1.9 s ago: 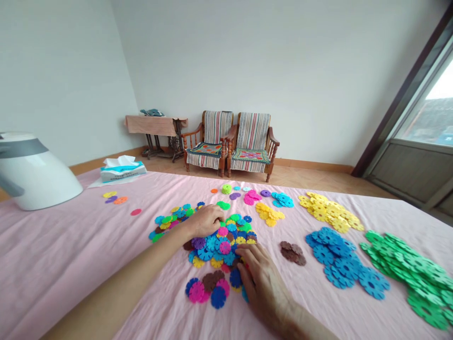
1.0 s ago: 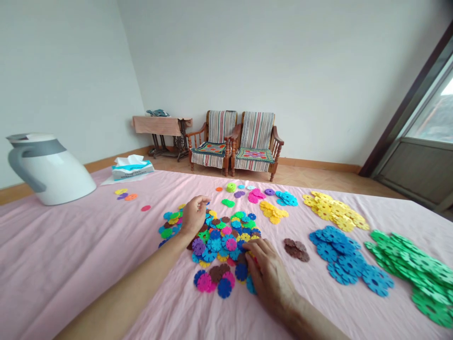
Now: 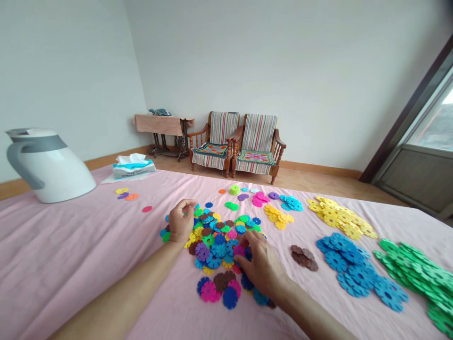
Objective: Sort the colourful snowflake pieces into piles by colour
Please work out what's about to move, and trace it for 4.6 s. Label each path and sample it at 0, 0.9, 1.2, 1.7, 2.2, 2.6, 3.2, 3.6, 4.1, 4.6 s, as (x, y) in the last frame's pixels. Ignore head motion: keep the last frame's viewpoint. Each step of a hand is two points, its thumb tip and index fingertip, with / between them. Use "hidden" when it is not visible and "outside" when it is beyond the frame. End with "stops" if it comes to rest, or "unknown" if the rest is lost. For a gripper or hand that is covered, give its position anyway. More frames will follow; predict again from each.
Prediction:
pink snowflake piece: (239, 250) (255, 207) (258, 198) hidden hidden hidden hidden hidden hidden hidden
small green snowflake piece: hidden (243, 219) (243, 219) (243, 219) (243, 216) (234, 205) stops
small green snowflake piece: hidden hidden hidden hidden hidden hidden (239, 220) (238, 220) (241, 206) (239, 209)

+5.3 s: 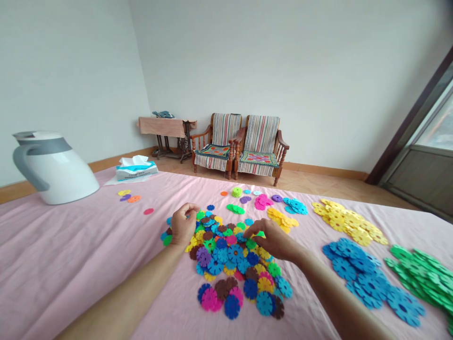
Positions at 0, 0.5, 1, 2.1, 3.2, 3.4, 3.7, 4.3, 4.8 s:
small green snowflake piece: (251, 244) (251, 243) (250, 214) (243, 210) stops
small green snowflake piece: (241, 226) (241, 226) (241, 226) (242, 224) (249, 209) stops
right hand: (257, 237)/(245, 237) (258, 249)/(251, 240) (256, 214)/(254, 214) (246, 227)/(241, 222) (268, 227)/(266, 228) (263, 233)/(262, 231) (260, 240)/(261, 238) (264, 227)/(257, 223) (265, 228)/(259, 224)

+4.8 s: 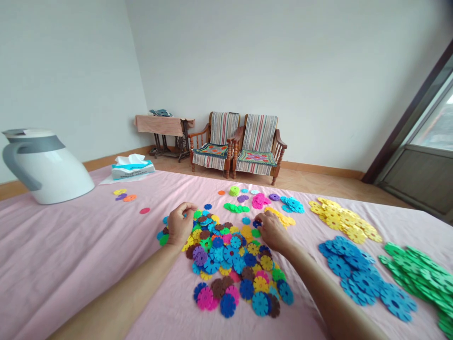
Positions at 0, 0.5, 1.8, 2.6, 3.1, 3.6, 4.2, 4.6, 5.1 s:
small dark blue snowflake piece: (257, 223) (257, 226) (246, 218) (212, 203) stops
left hand: (191, 211)/(197, 209) (208, 209)/(212, 206) (242, 215)/(242, 217) (212, 197)/(210, 195) (217, 206)/(220, 204) (205, 207)/(211, 201) (185, 222)/(193, 221) (178, 217)/(184, 216) (178, 218)/(184, 216)
right hand: (262, 227)/(256, 223) (263, 231)/(258, 224) (251, 219)/(252, 217) (255, 220)/(253, 218) (255, 218)/(254, 218) (254, 221)/(253, 220) (220, 229)/(211, 228) (208, 255)/(204, 247) (206, 232)/(201, 226)

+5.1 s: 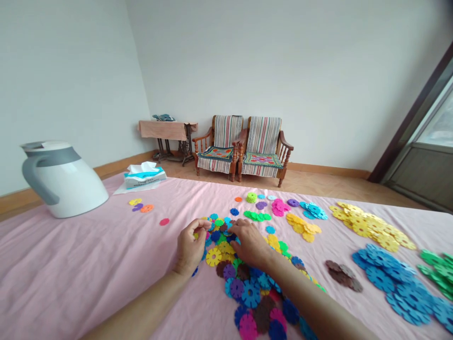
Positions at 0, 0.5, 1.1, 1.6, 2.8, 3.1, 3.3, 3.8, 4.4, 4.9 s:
small green snowflake piece: hidden hidden hidden hidden (223, 254) (221, 254) (223, 248) (228, 244) (223, 247) (223, 247)
small dark blue snowflake piece: hidden hidden hidden hidden hidden hidden hidden hidden (230, 227) (234, 203)
left hand: (204, 229)/(210, 226) (207, 231)/(214, 228) (216, 236)/(221, 235) (232, 201)/(229, 201) (220, 255)/(226, 248) (219, 264)/(222, 252) (225, 256)/(225, 249) (230, 250)/(236, 238) (231, 225)/(228, 227) (233, 198)/(231, 196)
right hand: (234, 243)/(227, 237) (245, 250)/(237, 251) (269, 261)/(262, 266) (276, 258)/(265, 257) (290, 246)/(283, 244) stops

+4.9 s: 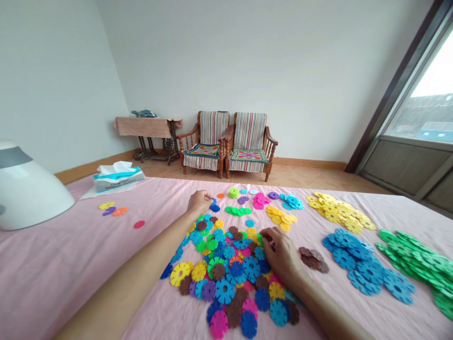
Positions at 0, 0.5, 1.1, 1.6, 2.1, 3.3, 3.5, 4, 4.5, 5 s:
small dark blue snowflake piece: hidden hidden (215, 243) (212, 211) (211, 204) stops
left hand: (213, 196)/(212, 194) (218, 239)/(224, 239) (209, 250)/(220, 247) (211, 211)/(209, 211) (210, 199)/(208, 197) (211, 251)/(220, 244) (213, 245)/(221, 242) (217, 241)/(220, 244) (215, 242)/(222, 243) (196, 221)/(201, 223)
right hand: (266, 241)/(260, 239) (266, 240)/(260, 239) (266, 241)/(259, 239) (266, 241)/(259, 239) (266, 242)/(259, 239) (267, 242)/(260, 239) (266, 241)/(259, 239) (264, 248)/(260, 249) (257, 253)/(254, 246) (259, 253)/(265, 258)

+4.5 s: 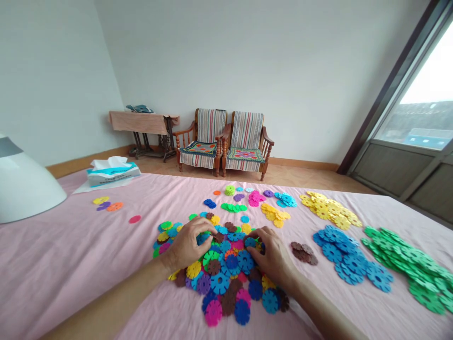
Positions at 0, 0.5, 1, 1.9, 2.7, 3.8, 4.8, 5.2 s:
brown snowflake piece: hidden hidden (258, 245) (304, 237) (298, 238) (298, 238) hidden hidden
brown snowflake piece: hidden hidden hidden hidden hidden (271, 249) (300, 237) (297, 236)
left hand: (211, 236)/(218, 237) (192, 217)/(197, 218) stops
right hand: (251, 247)/(249, 241) (253, 246)/(259, 252) (252, 245)/(263, 252) (300, 233)/(301, 240) (308, 255)/(300, 232) (277, 260)/(271, 256) (296, 232)/(297, 233) (248, 248)/(247, 241)

